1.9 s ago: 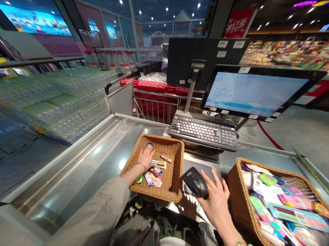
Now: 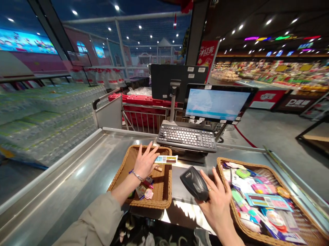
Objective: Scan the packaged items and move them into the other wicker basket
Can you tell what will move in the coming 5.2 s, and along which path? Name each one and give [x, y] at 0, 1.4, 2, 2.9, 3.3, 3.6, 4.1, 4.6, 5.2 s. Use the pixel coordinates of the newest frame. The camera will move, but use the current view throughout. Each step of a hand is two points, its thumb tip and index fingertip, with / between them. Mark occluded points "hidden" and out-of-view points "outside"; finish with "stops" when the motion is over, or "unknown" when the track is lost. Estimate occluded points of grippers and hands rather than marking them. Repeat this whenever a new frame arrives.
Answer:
black handheld barcode scanner: [194, 183] [212, 193] [213, 193] [216, 196] [229, 201] [244, 205] [284, 229] outside outside
flat white, brown and blue packet: [166, 160] [188, 161] [189, 161] [191, 161] [202, 163] [212, 167] [236, 180] [260, 192] [293, 224]
left hand: [158, 164]/[160, 155] [181, 163]/[184, 154] unknown
right hand: [199, 191]/[198, 186] [222, 202]/[217, 197] [222, 203]/[219, 198] [226, 206]/[221, 196] [236, 210]/[235, 198] [249, 216]/[250, 207] [289, 242]/[290, 232] outside outside

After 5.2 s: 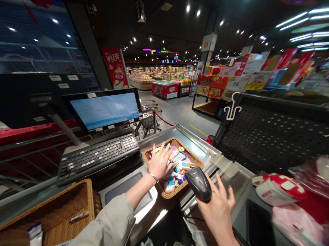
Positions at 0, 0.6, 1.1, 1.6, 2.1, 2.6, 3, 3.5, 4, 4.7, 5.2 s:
black handheld barcode scanner: [198, 183] [164, 182] [125, 198] [108, 211] [102, 211] [101, 207] [103, 205] [107, 202] [110, 203] [111, 204] [117, 203]
small brown candy stick: [79, 217] [79, 217] [79, 217] [79, 217] [79, 217] [79, 217] [79, 217] [79, 217] [69, 226] [75, 232] [75, 232]
left hand: [174, 163]/[173, 151] [136, 176]/[133, 164] [77, 220]/[73, 205] outside/[42, 234] [57, 245]/[57, 224] outside/[50, 235] [66, 243]/[71, 224] [77, 229]/[83, 213] [91, 215]/[96, 214] [70, 234]/[67, 235] [73, 236]/[74, 234]
right hand: [198, 191]/[199, 184] [161, 192]/[167, 181] [127, 207]/[127, 197] [113, 219]/[114, 216] [107, 218]/[108, 215] [105, 214]/[107, 212] [106, 211]/[109, 211] [108, 209]/[114, 208] [111, 210]/[115, 206] [114, 212]/[117, 210] [121, 210]/[121, 206]

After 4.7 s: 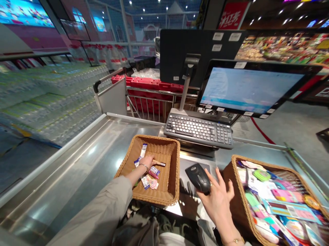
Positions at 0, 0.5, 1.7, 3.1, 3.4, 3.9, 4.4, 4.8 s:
black handheld barcode scanner: [198, 178] [204, 183] [215, 189] [231, 188] [231, 189] [242, 195] [275, 208] [313, 226]
small brown candy stick: [159, 163] [159, 164] [174, 155] [203, 153] [203, 154] [210, 156] [234, 167] [251, 175]
left hand: [157, 162]/[154, 160] [157, 164]/[157, 162] [168, 156]/[170, 153] [197, 155]/[199, 150] [197, 155]/[199, 151] [204, 159]/[207, 154] [235, 169]/[238, 165] [250, 176]/[255, 172]
right hand: [200, 187]/[202, 187] [207, 192]/[206, 188] [220, 202]/[218, 194] [239, 203]/[236, 193] [238, 203]/[236, 193] [247, 208]/[244, 201] [276, 220]/[277, 212] [310, 237]/[310, 230]

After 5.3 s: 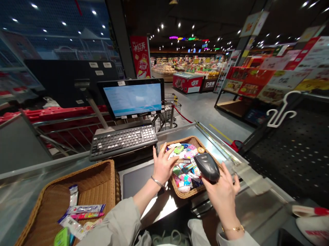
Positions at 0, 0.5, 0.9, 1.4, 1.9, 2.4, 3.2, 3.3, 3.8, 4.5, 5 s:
black handheld barcode scanner: [207, 167] [196, 162] [159, 163] [111, 183] [98, 194] [102, 192] [103, 191] [102, 192] [104, 189] [106, 189] [111, 182]
small brown candy stick: [183, 161] [182, 180] stops
long pink candy stick: [86, 215] [86, 215] [86, 215] [86, 215] [86, 215] [86, 215] [82, 205] [78, 201] [73, 213] [62, 225] [77, 191]
left hand: [177, 162]/[179, 158] [171, 168]/[172, 160] [135, 178]/[134, 168] [79, 209]/[77, 198] [79, 217]/[83, 207] [97, 214]/[99, 217] [86, 208]/[89, 202] [83, 204]/[83, 201] [77, 206]/[78, 203] [64, 225]/[62, 219] [69, 198]/[70, 193]
right hand: [204, 173]/[207, 169] [193, 169]/[196, 164] [160, 173]/[161, 167] [114, 191]/[116, 188] [102, 201]/[106, 196] [104, 199]/[108, 195] [104, 198]/[107, 194] [104, 198]/[107, 194] [106, 196]/[108, 192] [109, 196]/[109, 192] [115, 189]/[114, 184]

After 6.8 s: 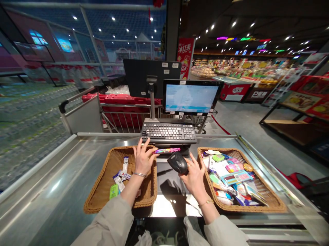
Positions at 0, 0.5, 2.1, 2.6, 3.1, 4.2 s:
black handheld barcode scanner: [178, 163] [178, 163] [231, 165] [247, 169] [238, 164] [163, 166]
long pink candy stick: [168, 150] [167, 150] [205, 154] [223, 157] [218, 169] [218, 169]
left hand: [156, 153]/[157, 150] [156, 153]/[157, 149] [197, 154]/[198, 150] [217, 163]/[216, 159] [213, 169]/[213, 162] [128, 171]/[129, 163]
right hand: [184, 172]/[180, 166] [183, 173]/[180, 166] [228, 172]/[230, 170] [243, 174]/[247, 172] [235, 171]/[237, 168] [165, 174]/[165, 171]

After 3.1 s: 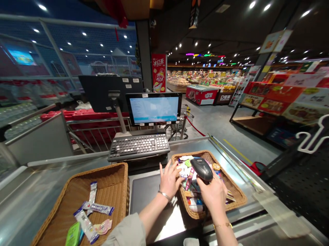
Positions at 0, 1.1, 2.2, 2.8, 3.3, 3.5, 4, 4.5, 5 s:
black handheld barcode scanner: [202, 169] [132, 187] [117, 191] [118, 189] [123, 185] [126, 182] [130, 181] [134, 182] [136, 181]
blue and white snack packet: [99, 208] [99, 208] [99, 208] [95, 217] [88, 193] [84, 193] [89, 193] [96, 197] [99, 187]
left hand: [183, 177]/[182, 171] [91, 203]/[92, 192] [98, 211]/[100, 205] [103, 209]/[103, 213] [97, 199]/[100, 193] [96, 196]/[98, 190] [100, 189]/[104, 183] [107, 203]/[105, 193] [101, 194]/[102, 192]
right hand: [199, 177]/[202, 172] [134, 197]/[134, 192] [120, 198]/[122, 191] [121, 197]/[121, 189] [125, 193]/[126, 186] [127, 190]/[128, 184] [131, 189]/[132, 182] [135, 190]/[136, 185] [138, 191]/[138, 184]

